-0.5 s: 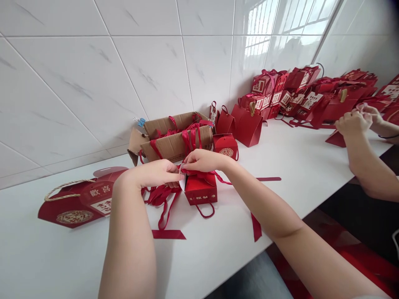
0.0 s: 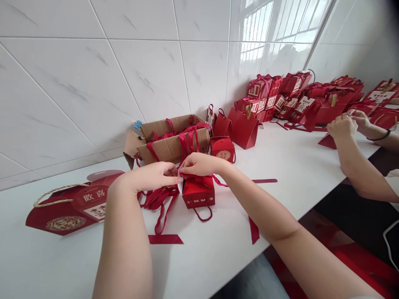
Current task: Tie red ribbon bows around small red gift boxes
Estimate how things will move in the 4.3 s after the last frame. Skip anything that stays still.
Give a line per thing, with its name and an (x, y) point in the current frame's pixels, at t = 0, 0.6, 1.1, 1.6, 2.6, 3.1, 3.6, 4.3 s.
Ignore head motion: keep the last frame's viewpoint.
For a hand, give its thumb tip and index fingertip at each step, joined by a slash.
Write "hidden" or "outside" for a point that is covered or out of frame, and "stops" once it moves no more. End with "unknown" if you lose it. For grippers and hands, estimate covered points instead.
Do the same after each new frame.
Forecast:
small red gift box with cord handle: (198, 190) (198, 190) (198, 190) (198, 190) (198, 190) (198, 190) (198, 191) (201, 219)
red satin ribbon: (196, 178) (195, 178) (188, 171) (187, 173) (192, 175) (189, 174) (189, 176) (191, 200)
left hand: (182, 181)/(175, 181) (178, 172)/(171, 177) (158, 131)/(164, 138) (127, 118)/(128, 120) (118, 120)/(123, 125) (109, 120)/(115, 123) (108, 116)/(114, 119) (100, 112)/(107, 116)
right hand: (182, 172)/(196, 171) (183, 173)/(197, 171) (194, 159)/(197, 165) (217, 184)/(213, 171) (224, 148)/(223, 144) (223, 126)/(220, 127) (228, 108)/(226, 109) (227, 105)/(222, 116)

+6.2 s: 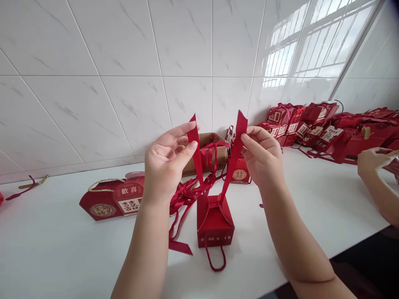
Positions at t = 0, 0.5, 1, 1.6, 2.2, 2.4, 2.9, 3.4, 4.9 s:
red satin ribbon: (212, 201) (213, 201) (216, 199) (213, 203) (220, 159) stops
left hand: (199, 145)/(196, 126) (200, 145)/(197, 125) (202, 144)/(200, 123) (210, 146)/(203, 123) (225, 150)/(205, 126) (225, 152)/(201, 122) (219, 155)/(213, 163) (213, 165)/(220, 167) (216, 154)/(219, 153)
right hand: (242, 135)/(245, 135) (245, 134)/(253, 133) (248, 136)/(249, 129) (241, 139)/(241, 132) (225, 151)/(220, 147) (223, 154)/(219, 152) (222, 151)/(213, 164) (221, 153)/(218, 164) (227, 152)/(229, 156)

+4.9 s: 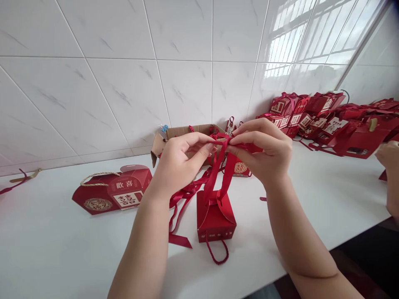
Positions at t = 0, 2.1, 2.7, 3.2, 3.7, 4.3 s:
red satin ribbon: (223, 149) (212, 178) (214, 193) (215, 197) (215, 200) (217, 201)
left hand: (216, 145)/(220, 145) (157, 166)/(154, 172) (149, 185)/(145, 191) (143, 190)/(143, 190) (140, 194)/(135, 191) (149, 191)/(147, 192)
right hand: (229, 143)/(232, 148) (268, 174)/(271, 174) (276, 178)/(277, 182) (286, 186)/(284, 186) (292, 192)/(290, 193) (295, 191)/(289, 193)

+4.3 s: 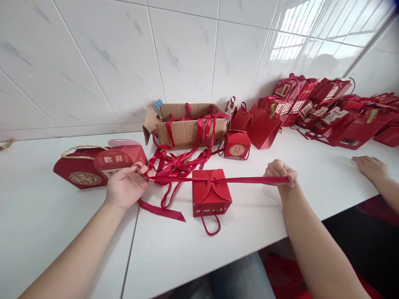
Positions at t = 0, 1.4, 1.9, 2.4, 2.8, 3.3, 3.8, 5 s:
small red gift box with cord handle: (211, 194) (211, 193) (213, 193) (214, 194) (215, 193) (212, 197) (225, 193) (225, 193)
red satin ribbon: (211, 180) (211, 181) (212, 181) (211, 182) (211, 181) (211, 185) (212, 185) (236, 169)
left hand: (139, 167)/(137, 168) (195, 180)/(192, 173) (192, 180)/(186, 198) (187, 180)/(181, 195) (184, 177)/(178, 192) (184, 177)/(178, 192) (188, 183)/(180, 193) (236, 153)/(228, 155)
right hand: (288, 174)/(281, 176) (233, 179)/(221, 163) (228, 189)/(234, 199) (234, 179)/(242, 191) (235, 181)/(242, 192) (237, 193)/(239, 199) (244, 200)/(242, 201) (240, 175)/(227, 162)

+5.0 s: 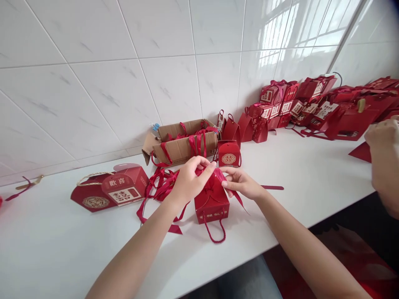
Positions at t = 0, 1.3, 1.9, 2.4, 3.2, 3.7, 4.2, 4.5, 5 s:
small red gift box with cord handle: (211, 202) (211, 202) (211, 202) (211, 202) (205, 206) (205, 206) (206, 206) (204, 205) (202, 206)
red satin ribbon: (216, 177) (212, 178) (206, 181) (203, 180) (202, 180) (202, 177) (203, 177) (203, 176) (199, 179)
left hand: (213, 163)/(210, 166) (213, 172)/(213, 171) (198, 191)/(188, 191) (195, 186)/(190, 188) (196, 169)/(208, 171) (198, 163)/(200, 155) (202, 174)/(198, 179) (201, 178)/(199, 177) (203, 185)/(200, 181)
right hand: (222, 182)/(212, 171) (214, 182)/(211, 179) (211, 185)/(208, 184) (207, 180)/(205, 183) (207, 186)/(205, 193) (202, 182)/(206, 194) (203, 181)/(204, 186) (203, 181)/(208, 172) (203, 182)/(203, 177)

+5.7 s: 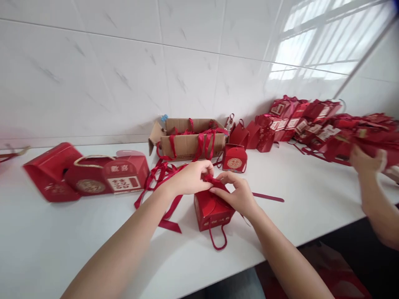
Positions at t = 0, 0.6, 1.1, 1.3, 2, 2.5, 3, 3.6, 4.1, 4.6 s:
small red gift box with cord handle: (213, 208) (211, 205) (208, 199) (208, 199) (203, 204) (206, 199) stops
red satin ribbon: (212, 180) (213, 177) (213, 174) (214, 172) (209, 177) (211, 174) (209, 182) (208, 180) (206, 180) (207, 184)
left hand: (207, 185)/(209, 179) (210, 180)/(219, 171) (207, 174)/(210, 167) (209, 177)/(207, 180) (205, 177)/(207, 180) (208, 173)/(209, 177) (206, 178)/(205, 181) (204, 181)/(199, 185) (202, 184)/(206, 178) (200, 187)/(207, 182)
right hand: (208, 189)/(213, 182) (212, 183)/(209, 188) (215, 176)/(211, 180) (215, 177)/(211, 178) (209, 185)/(204, 183) (217, 183)/(208, 179) (219, 188)/(217, 189) (214, 181)/(206, 179) (222, 183)/(206, 185) (220, 183)/(206, 188)

